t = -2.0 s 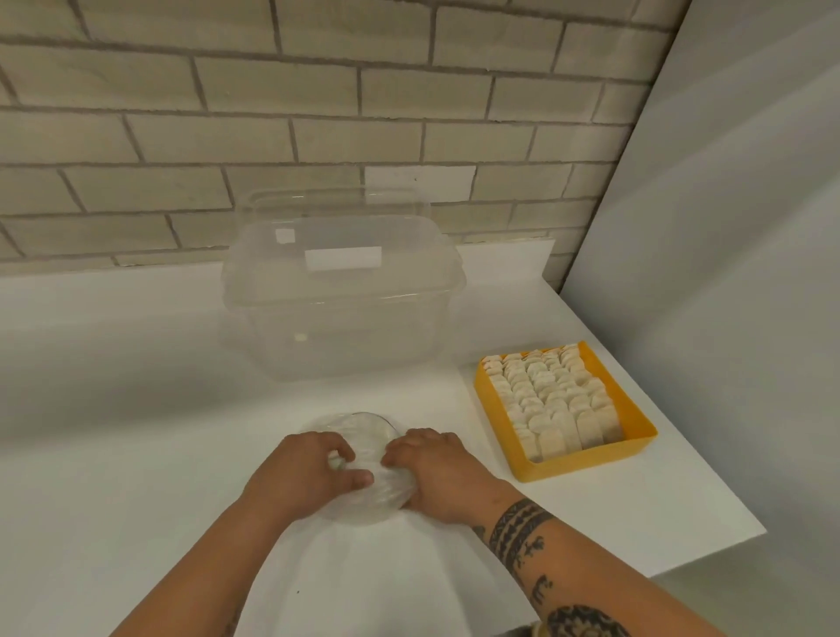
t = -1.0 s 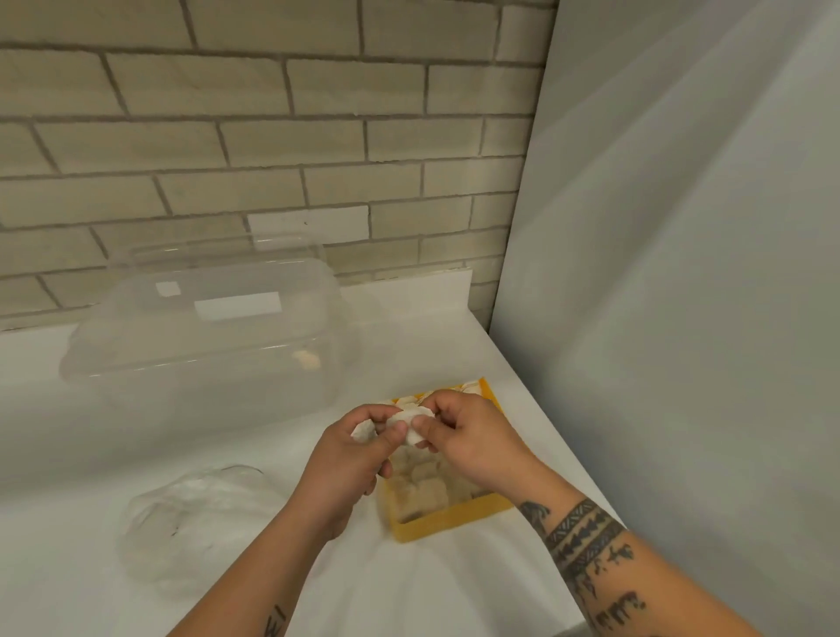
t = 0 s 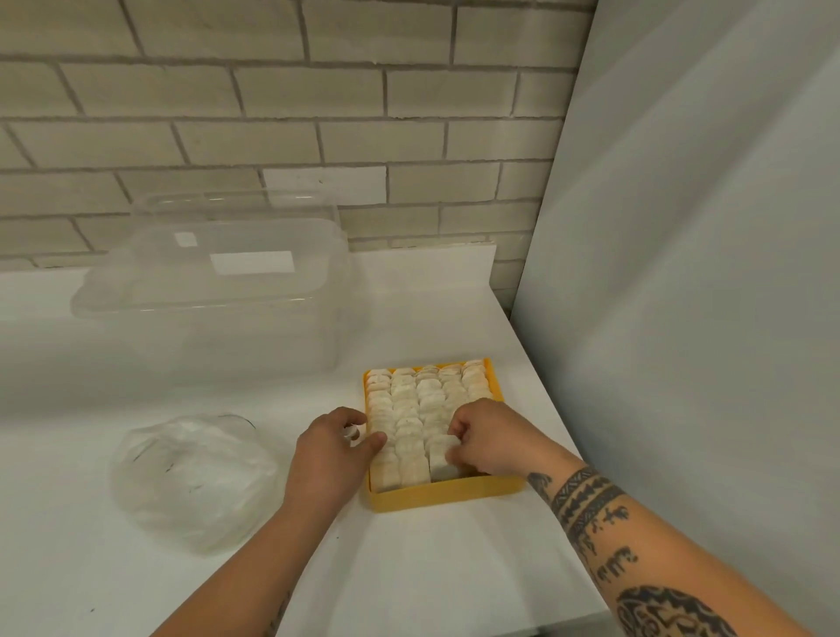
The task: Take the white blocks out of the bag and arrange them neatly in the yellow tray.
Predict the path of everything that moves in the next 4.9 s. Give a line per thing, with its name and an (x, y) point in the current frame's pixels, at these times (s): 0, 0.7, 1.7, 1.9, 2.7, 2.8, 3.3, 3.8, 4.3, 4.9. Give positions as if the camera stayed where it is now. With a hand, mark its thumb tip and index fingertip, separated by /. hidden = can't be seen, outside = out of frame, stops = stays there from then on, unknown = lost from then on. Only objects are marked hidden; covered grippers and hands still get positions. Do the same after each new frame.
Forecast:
white block: (353, 432) (374, 428) (442, 400) (466, 444) (464, 456) stops
white block: hidden hidden hidden hidden hidden hidden (405, 424) (426, 412) (458, 408) (499, 456)
left hand: (381, 429)/(367, 418) (356, 372)/(390, 403) (440, 410)/(433, 420) (413, 411)/(412, 419) (407, 409)/(407, 412) (405, 408)/(407, 412) (393, 388)/(424, 393) (403, 364)/(436, 375) (454, 409)/(454, 408) (368, 436)/(367, 401)
right hand: (449, 456)/(450, 444) (441, 454)/(455, 434) (449, 400)/(456, 399) (471, 432)/(467, 420) (482, 448)/(476, 428) (483, 446)/(477, 427) (450, 394)/(455, 393) (423, 421)/(440, 409) (456, 393)/(460, 396) (502, 448)/(494, 442)

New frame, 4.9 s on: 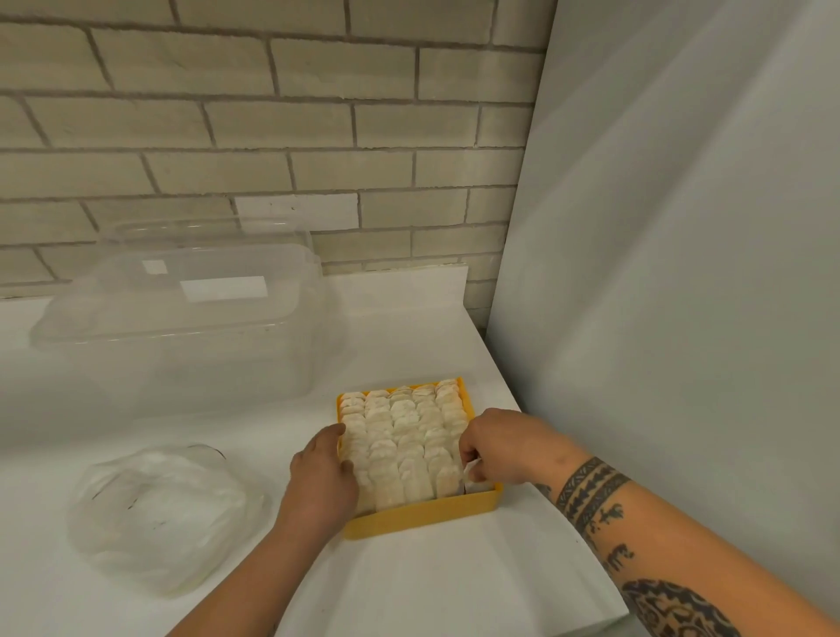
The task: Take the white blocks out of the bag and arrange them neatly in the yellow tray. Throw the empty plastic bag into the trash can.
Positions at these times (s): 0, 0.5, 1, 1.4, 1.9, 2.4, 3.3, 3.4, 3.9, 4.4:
clear plastic bag: (165, 516) (165, 516) (165, 516) (165, 516) (165, 516) (165, 516) (204, 514) (200, 508) (197, 498) (228, 473)
yellow tray: (413, 457) (413, 457) (413, 450) (410, 422) (400, 340) (399, 319) (396, 327) stops
left hand: (341, 461)/(340, 425) (341, 456)/(340, 422) (392, 523)/(362, 424) (387, 487)/(344, 402) (384, 388)/(348, 330) (377, 360)/(348, 310) (209, 394)/(220, 399) (118, 417)/(121, 410) (29, 560)/(56, 504) (142, 491)/(160, 474)
right hand: (475, 467)/(467, 461) (482, 462)/(467, 451) (442, 506)/(475, 420) (445, 475)/(476, 402) (427, 375)/(450, 327) (425, 348)/(446, 306) (324, 447)/(338, 439) (250, 476)/(288, 459) (244, 494)/(235, 490) outside/(58, 612)

